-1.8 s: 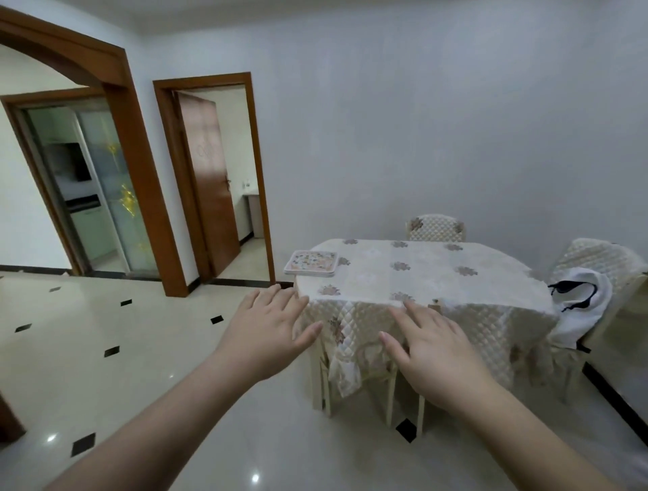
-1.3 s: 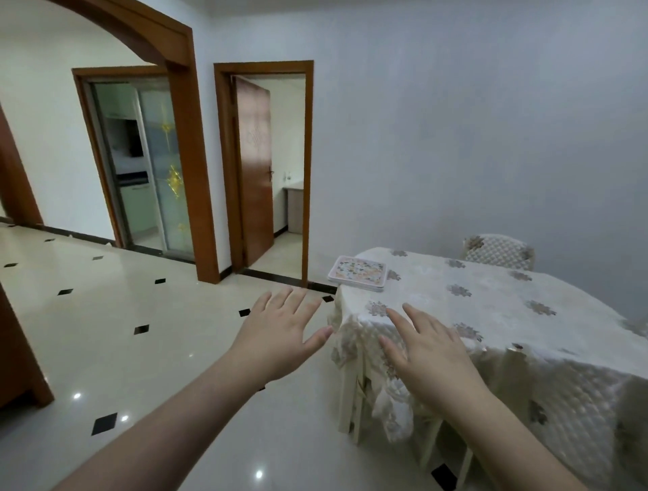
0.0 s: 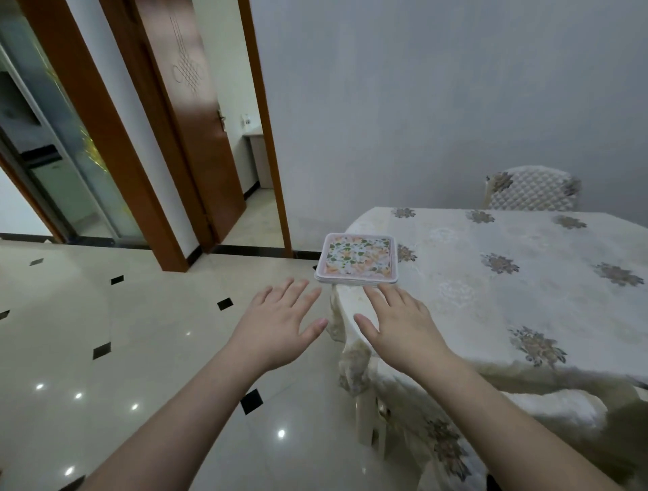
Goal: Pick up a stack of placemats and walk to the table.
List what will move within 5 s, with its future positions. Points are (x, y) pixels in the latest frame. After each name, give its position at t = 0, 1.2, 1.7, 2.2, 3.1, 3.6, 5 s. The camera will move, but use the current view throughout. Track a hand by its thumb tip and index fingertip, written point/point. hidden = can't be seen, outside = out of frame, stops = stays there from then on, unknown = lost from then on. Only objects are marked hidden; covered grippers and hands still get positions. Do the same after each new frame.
left hand: (325, 313)/(318, 278) (324, 224)/(328, 212) (340, 227)/(348, 218) (345, 229)/(358, 224) (345, 244)/(360, 243) (345, 244)/(360, 244) (357, 229)/(366, 231)
right hand: (357, 313)/(365, 283) (344, 227)/(355, 217) (360, 229)/(375, 222) (351, 242)/(367, 241) (337, 262)/(354, 264) (340, 263)/(357, 266) (348, 264)/(356, 271)

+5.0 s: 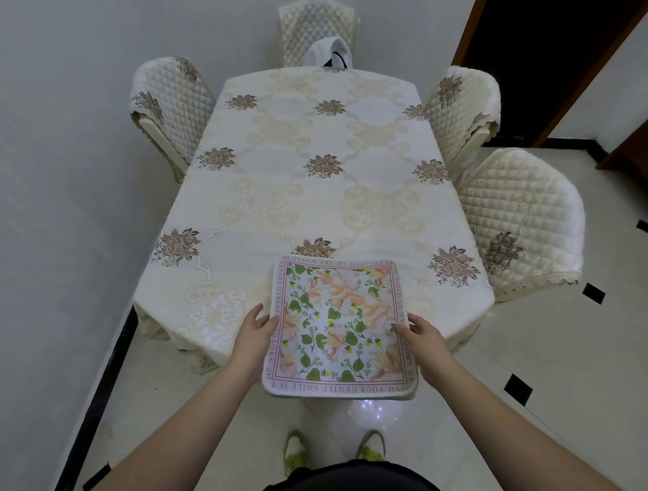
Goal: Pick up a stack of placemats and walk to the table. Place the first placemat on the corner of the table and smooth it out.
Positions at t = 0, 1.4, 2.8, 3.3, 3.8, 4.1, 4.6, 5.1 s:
pink-bordered placemat with lilies and green leaves: (338, 321) (409, 305) (644, 267) outside outside outside (595, 148) (538, 139)
left hand: (278, 318)/(263, 304) (343, 279)/(341, 260) (572, 232)/(578, 216) (596, 208)/(591, 197) (635, 194)/(628, 182) (596, 176)/(585, 167) (550, 154)/(539, 146) (518, 155)/(509, 148)
right hand: (399, 323)/(399, 314) (486, 335)/(490, 321) outside outside outside outside (642, 139)/(638, 136) (553, 123)/(547, 122)

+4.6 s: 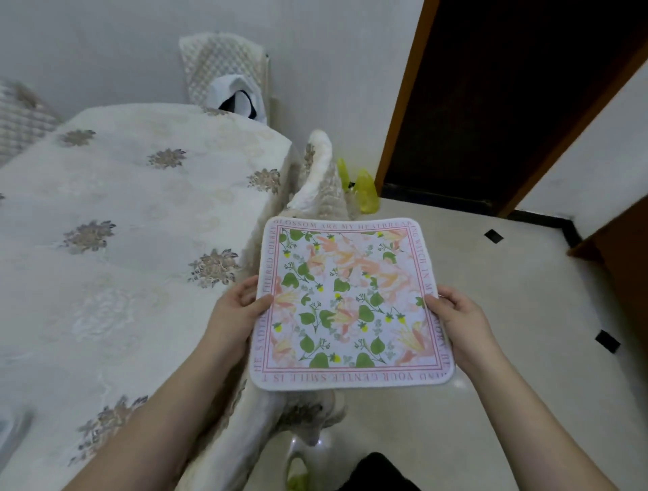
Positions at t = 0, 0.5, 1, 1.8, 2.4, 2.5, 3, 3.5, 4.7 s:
pink-bordered placemat with lilies and green leaves: (347, 300) (284, 267) (187, 314) (149, 360) (154, 354) stops
left hand: (272, 299)/(270, 281) (211, 296)/(202, 283) (113, 393)/(99, 384) (99, 445)/(92, 438) (106, 433)/(93, 444) (107, 433)/(94, 443) (103, 438)/(95, 443) (143, 381)/(116, 375) (105, 369)/(77, 364)
right hand: (425, 298)/(423, 291) (339, 240)/(335, 237) (233, 256)/(229, 254) (180, 298)/(179, 301) (189, 296)/(190, 295) (186, 294)/(188, 294) (186, 295)/(185, 294) (168, 343)/(144, 328) (116, 348)/(90, 337)

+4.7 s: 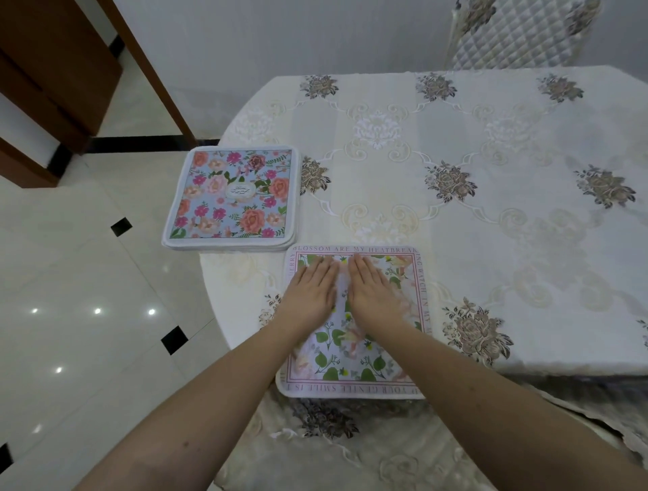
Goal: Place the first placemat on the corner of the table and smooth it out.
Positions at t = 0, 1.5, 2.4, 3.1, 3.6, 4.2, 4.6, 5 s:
left hand: (333, 285)/(333, 259) (339, 323)/(334, 292) (297, 332)/(282, 299) (219, 389)/(201, 345) outside/(11, 473) outside outside outside
right hand: (353, 282)/(356, 255) (355, 321)/(360, 298) (404, 332)/(416, 303) (293, 371)/(299, 327) outside/(114, 447) outside outside/(0, 337) (8, 298)/(22, 263)

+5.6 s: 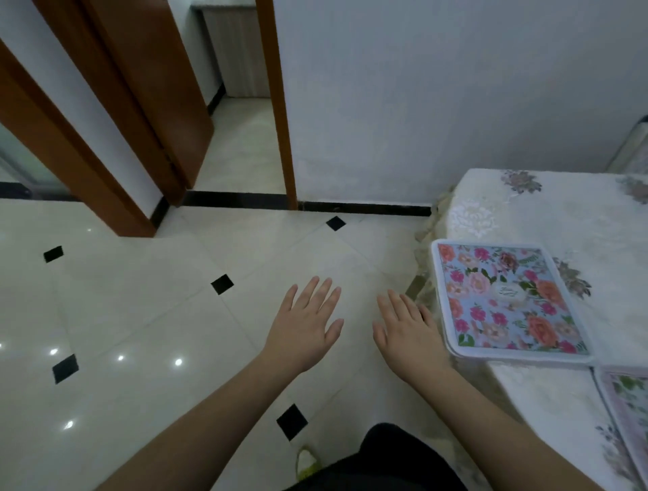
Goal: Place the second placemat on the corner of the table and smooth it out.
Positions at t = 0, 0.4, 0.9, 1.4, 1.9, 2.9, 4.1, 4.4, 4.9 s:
blue placemat with pink and orange roses: (507, 296) (507, 296) (507, 296) (507, 296) (507, 296) (507, 296) (504, 284) (527, 267) (522, 221)
left hand: (340, 315)/(337, 281) (391, 266)/(395, 242) (455, 233)/(464, 221) (486, 242)/(504, 243) (483, 268)/(511, 267) (479, 273)/(505, 263) (494, 245)/(495, 247) (512, 225)/(516, 225) (495, 182)/(496, 181)
right hand: (376, 318)/(381, 289) (417, 282)/(425, 261) (468, 257)/(482, 245) (500, 265)/(527, 265) (495, 293)/(525, 303) (492, 314)/(536, 341) (520, 328)/(527, 326) (548, 318)/(558, 313) (557, 265)/(564, 257)

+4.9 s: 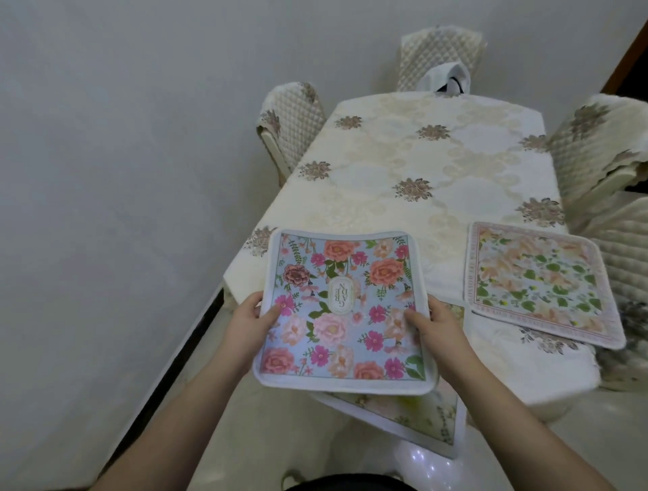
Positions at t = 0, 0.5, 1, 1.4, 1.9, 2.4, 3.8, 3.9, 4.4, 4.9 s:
blue placemat with pink and orange roses: (343, 306) (241, 326) (134, 371) (133, 352) (140, 291) (153, 251) (266, 199) (274, 202) (296, 205) (301, 220)
left hand: (283, 303)/(279, 297) (177, 328)/(175, 324) (70, 373)/(73, 368) (74, 354)/(75, 349) (90, 291)/(92, 289) (114, 244)/(120, 241) (261, 170)/(268, 171) (273, 172)/(279, 174) (313, 176)/(314, 181) (315, 192)/(321, 191)
right hand: (407, 309)/(402, 300) (300, 319)/(296, 307) (186, 366)/(184, 355) (180, 347)/(180, 338) (182, 286)/(182, 280) (181, 252)/(184, 247) (265, 225)/(269, 221) (269, 227)/(275, 225) (275, 227)/(282, 230) (282, 244)/(289, 251)

